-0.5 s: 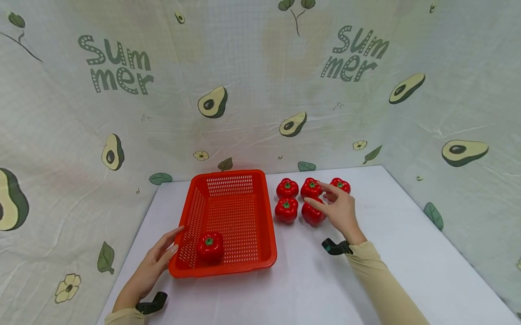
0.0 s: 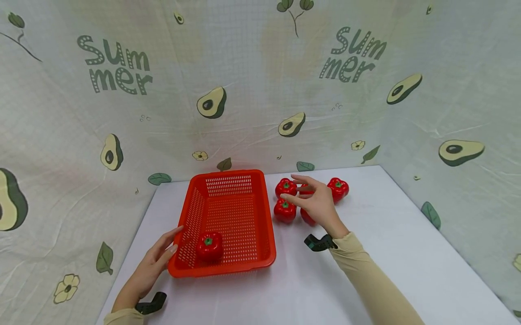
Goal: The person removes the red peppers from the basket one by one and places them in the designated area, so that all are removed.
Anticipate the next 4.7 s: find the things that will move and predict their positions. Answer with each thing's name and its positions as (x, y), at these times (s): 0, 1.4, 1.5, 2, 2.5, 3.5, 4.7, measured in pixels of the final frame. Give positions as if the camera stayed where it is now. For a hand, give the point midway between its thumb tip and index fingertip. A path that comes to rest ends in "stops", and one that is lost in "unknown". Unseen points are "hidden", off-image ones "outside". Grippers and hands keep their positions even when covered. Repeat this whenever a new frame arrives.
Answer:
right hand: (290, 187) (230, 216) (227, 218) (216, 227) (209, 230) (204, 240) (204, 244)

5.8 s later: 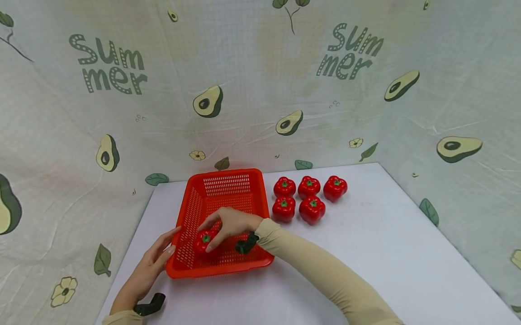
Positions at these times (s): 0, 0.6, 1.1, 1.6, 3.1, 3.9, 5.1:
red bell pepper: (207, 243) (213, 224) (228, 205) (247, 193) (314, 180) (338, 191) (341, 209)
right hand: (201, 243) (207, 222) (222, 202) (244, 189) (316, 173) (343, 185) (345, 202)

